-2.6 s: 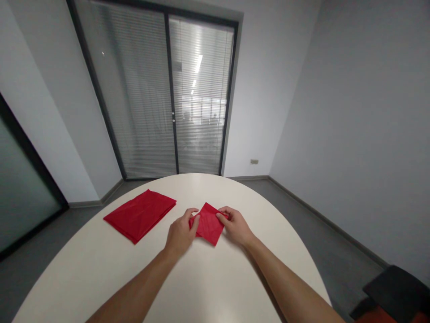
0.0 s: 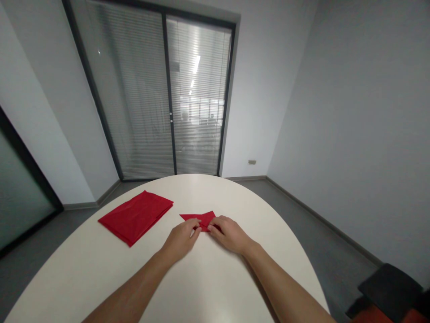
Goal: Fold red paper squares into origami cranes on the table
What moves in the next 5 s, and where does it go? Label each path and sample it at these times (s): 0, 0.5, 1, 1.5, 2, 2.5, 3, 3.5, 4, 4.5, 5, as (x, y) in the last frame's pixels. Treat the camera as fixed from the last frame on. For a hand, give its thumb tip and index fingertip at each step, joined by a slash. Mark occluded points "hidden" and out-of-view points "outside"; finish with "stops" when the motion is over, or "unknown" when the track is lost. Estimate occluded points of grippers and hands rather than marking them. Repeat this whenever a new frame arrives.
left hand: (199, 227)/(203, 226) (195, 228)/(200, 221) (197, 229)/(200, 228) (202, 236)/(203, 225) (203, 240)/(204, 225) (201, 240)/(206, 227) (202, 239)/(207, 226) (200, 239)/(209, 227) (200, 239)/(210, 230) (202, 235)/(210, 227) (202, 235)/(211, 228)
right hand: (210, 228)/(210, 232) (216, 228)/(208, 225) (212, 232)/(207, 236) (213, 228)/(209, 221) (223, 228)/(209, 223) (215, 227)/(205, 223) (210, 231)/(205, 222) (205, 242)/(207, 218) (210, 232)/(208, 218) (207, 243)/(204, 224) (212, 225)/(208, 223)

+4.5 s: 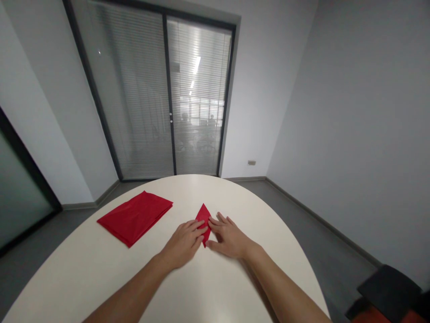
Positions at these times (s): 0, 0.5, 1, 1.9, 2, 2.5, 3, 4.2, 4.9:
folded red origami paper: (204, 225) (204, 225) (204, 225) (203, 229) (203, 229) (204, 228) (204, 229) (206, 235) (208, 238)
left hand: (202, 236)/(210, 228) (202, 236)/(210, 229) (200, 237)/(207, 225) (198, 232)/(203, 216) (197, 232)/(202, 216) (194, 231)/(200, 231) (191, 223)/(193, 224) (196, 220)/(199, 225) (199, 223)/(198, 224)
right hand: (207, 244)/(204, 224) (212, 226)/(208, 224) (210, 233)/(207, 218) (212, 227)/(210, 227) (213, 228)/(209, 226) (216, 231)/(210, 230) (217, 229)/(212, 223) (212, 223)/(214, 225) (208, 223)/(214, 226)

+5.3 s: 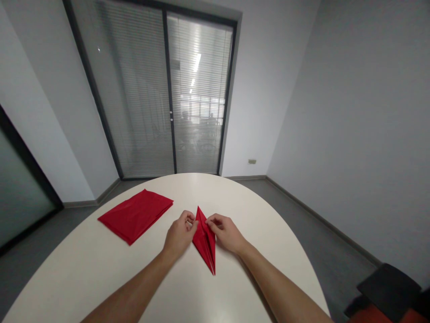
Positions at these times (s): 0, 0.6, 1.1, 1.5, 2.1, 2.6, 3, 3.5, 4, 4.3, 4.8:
folded red origami paper: (205, 239) (205, 233) (205, 234) (206, 236) (207, 236) (207, 235) (208, 230) (208, 228) stops
left hand: (196, 221)/(195, 221) (200, 230)/(206, 223) (201, 231)/(207, 221) (199, 231)/(205, 221) (201, 235)/(213, 232) (209, 237)/(213, 232) (207, 244)/(217, 233) (204, 235)/(215, 230) (200, 233)/(207, 231) (197, 232)/(204, 227) (198, 234)/(206, 233)
right hand: (208, 221)/(206, 227) (211, 228)/(205, 218) (209, 233)/(203, 218) (208, 235)/(204, 221) (212, 231)/(205, 218) (213, 231)/(206, 217) (214, 228)/(210, 217) (213, 233)/(206, 219) (211, 232)/(208, 217) (215, 224)/(208, 222) (215, 224)/(209, 221)

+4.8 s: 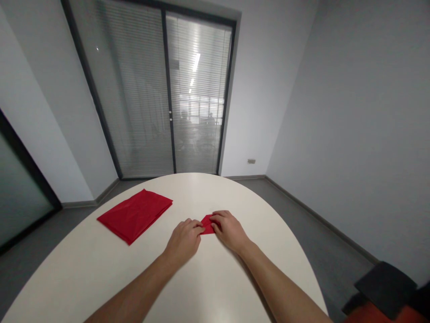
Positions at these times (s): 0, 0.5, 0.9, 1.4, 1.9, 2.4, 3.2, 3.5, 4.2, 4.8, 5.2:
left hand: (198, 234)/(206, 232) (199, 235)/(206, 237) (198, 234)/(208, 238) (197, 234)/(212, 225) (201, 236)/(210, 230) (200, 234)/(207, 224) (195, 227)/(202, 222) (195, 228)/(203, 225) (199, 232)/(202, 219) (199, 231)/(205, 220) (197, 230)/(206, 221)
right hand: (215, 223)/(209, 220) (209, 232)/(207, 218) (208, 232)/(210, 215) (205, 253)/(204, 219) (205, 246)/(206, 214) (213, 230)/(206, 225) (215, 228)/(206, 227) (217, 226)/(206, 226) (203, 237)/(208, 217) (212, 228)/(207, 221) (220, 222)/(213, 220)

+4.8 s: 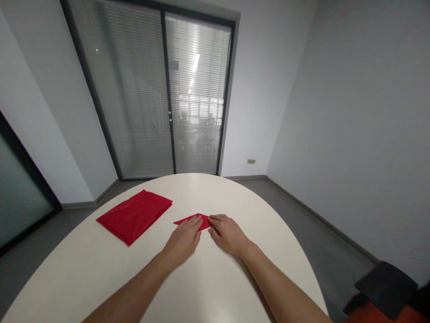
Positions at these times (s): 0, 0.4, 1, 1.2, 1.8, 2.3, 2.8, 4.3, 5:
left hand: (198, 231)/(205, 221) (197, 231)/(205, 222) (196, 230)/(205, 224) (197, 231)/(205, 224) (195, 229)/(203, 226) (200, 232)/(205, 224) (197, 226)/(199, 224) (194, 227)/(200, 217) (198, 230)/(199, 231)
right hand: (211, 229)/(206, 222) (219, 223)/(213, 221) (219, 223)/(212, 222) (219, 223)/(211, 223) (217, 224)/(209, 224) (217, 222)/(211, 223) (213, 229)/(208, 220) (215, 223)/(214, 230) (218, 228)/(206, 224)

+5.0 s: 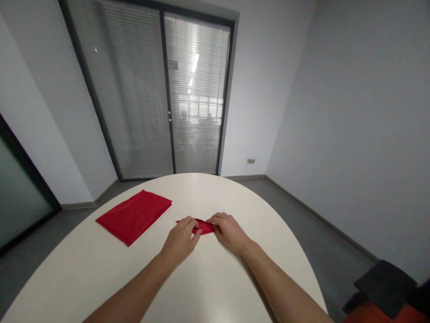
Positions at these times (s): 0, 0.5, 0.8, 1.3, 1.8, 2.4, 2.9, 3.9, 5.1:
folded red origami paper: (203, 227) (202, 224) (203, 225) (201, 220) (201, 217) (203, 222) (203, 222) (204, 224) (204, 227)
left hand: (198, 230)/(198, 230) (198, 227)/(199, 231) (194, 226)/(199, 224) (193, 232)/(201, 225) (193, 231)/(199, 222) (197, 232)/(209, 228) (199, 234)/(207, 223) (199, 234)/(205, 220) (198, 230)/(205, 228)
right hand: (217, 227)/(205, 224) (209, 229)/(205, 231) (214, 228)/(201, 225) (204, 237)/(198, 224) (215, 227)/(215, 226) (213, 226)/(206, 222) (207, 231)/(201, 222) (203, 238)/(211, 220) (209, 228)/(208, 231)

